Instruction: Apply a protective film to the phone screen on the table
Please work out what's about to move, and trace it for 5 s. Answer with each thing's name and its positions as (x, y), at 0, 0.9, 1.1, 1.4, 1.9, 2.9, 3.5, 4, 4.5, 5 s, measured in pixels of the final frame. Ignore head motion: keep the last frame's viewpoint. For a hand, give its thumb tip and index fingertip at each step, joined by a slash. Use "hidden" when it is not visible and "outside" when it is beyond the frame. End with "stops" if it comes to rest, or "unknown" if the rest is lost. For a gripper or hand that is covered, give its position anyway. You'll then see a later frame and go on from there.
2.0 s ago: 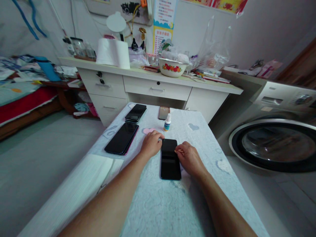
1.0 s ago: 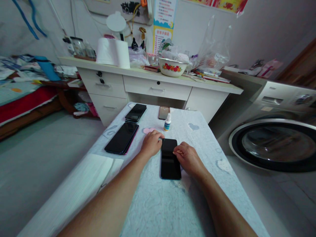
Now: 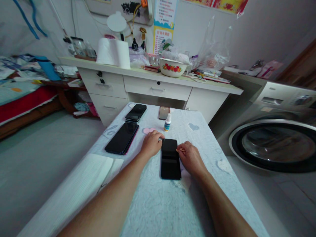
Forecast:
small orange wiping pad: (178, 150) (175, 154) (175, 155) (175, 155) (176, 152) (177, 153) (176, 157) (177, 155) (177, 156) (177, 161)
right hand: (179, 150)/(176, 151) (177, 155)/(174, 156) (177, 155)/(174, 157) (176, 155)/(174, 157) (178, 153)/(176, 153) (179, 154)/(176, 155) (179, 157)/(175, 158) (179, 155)/(176, 156) (179, 155)/(177, 156) (180, 161)/(178, 162)

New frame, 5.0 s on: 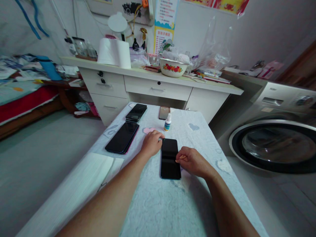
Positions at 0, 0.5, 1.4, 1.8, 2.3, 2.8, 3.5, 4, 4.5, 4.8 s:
small orange wiping pad: (177, 161) (176, 153) (173, 155) (172, 163) (173, 151) (173, 147) (174, 139) (174, 139) (171, 149) (171, 153)
right hand: (180, 161)/(177, 162) (178, 153)/(175, 154) (175, 155)/(172, 157) (175, 163)/(171, 165) (175, 151)/(172, 153) (174, 146)/(171, 148) (175, 138)/(173, 140) (175, 139)/(172, 141) (173, 149)/(170, 150) (173, 152)/(170, 153)

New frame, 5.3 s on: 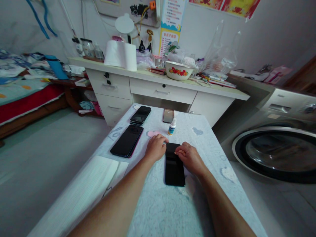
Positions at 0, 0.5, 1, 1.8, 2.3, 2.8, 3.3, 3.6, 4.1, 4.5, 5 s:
small orange wiping pad: (176, 153) (180, 145) (177, 143) (173, 149) (178, 143) (174, 146) (173, 148) (173, 148) (173, 148) (178, 146) (174, 149)
right hand: (178, 152)/(175, 153) (181, 144)/(178, 146) (178, 144)/(176, 145) (176, 149)/(172, 150) (179, 144)/(176, 145) (178, 148)/(172, 147) (176, 148)/(171, 148) (176, 150)/(171, 149) (176, 149)/(172, 148) (180, 146)/(177, 146) (177, 149)/(173, 149)

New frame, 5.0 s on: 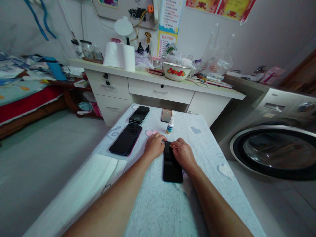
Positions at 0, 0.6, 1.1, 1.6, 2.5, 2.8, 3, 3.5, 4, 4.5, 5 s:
small orange wiping pad: (172, 146) (174, 143) (174, 142) (167, 140) (165, 140) (164, 146) (164, 148) (164, 159) (172, 154) (168, 158) (168, 157)
right hand: (174, 146)/(171, 146) (176, 143)/(173, 144) (175, 142)/(172, 143) (169, 140)/(166, 141) (167, 141)/(164, 142) (166, 145)/(163, 148) (166, 148)/(163, 151) (168, 158)/(164, 163) (175, 154)/(171, 155) (171, 158)/(167, 160) (172, 158)/(167, 159)

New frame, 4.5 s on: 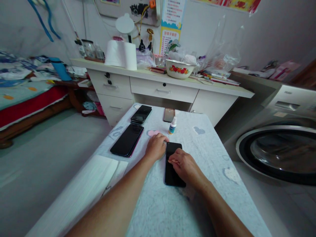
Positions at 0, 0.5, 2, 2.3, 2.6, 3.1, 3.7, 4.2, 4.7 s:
small orange wiping pad: (170, 161) (171, 160) (175, 155) (176, 154) (180, 148) (176, 152) (170, 155) (181, 146) (182, 144)
right hand: (174, 161)/(169, 163) (174, 161)/(169, 162) (178, 155)/(174, 155) (179, 154)/(174, 154) (182, 148)/(179, 148) (178, 153)/(174, 153) (174, 156)/(168, 156) (183, 146)/(179, 147) (182, 144)/(179, 145)

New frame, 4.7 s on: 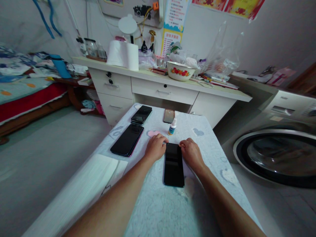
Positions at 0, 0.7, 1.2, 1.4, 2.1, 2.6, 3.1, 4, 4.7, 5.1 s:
small orange wiping pad: (181, 145) (168, 149) (175, 144) (176, 144) (168, 142) (176, 142) (179, 146) (176, 143) (170, 143) (168, 144)
right hand: (182, 145)/(179, 146) (171, 149)/(167, 150) (177, 144)/(174, 145) (178, 144)/(175, 145) (171, 142)/(167, 144) (177, 142)/(174, 143) (181, 146)/(177, 147) (178, 143)/(174, 144) (172, 143)/(168, 144) (171, 144)/(166, 145)

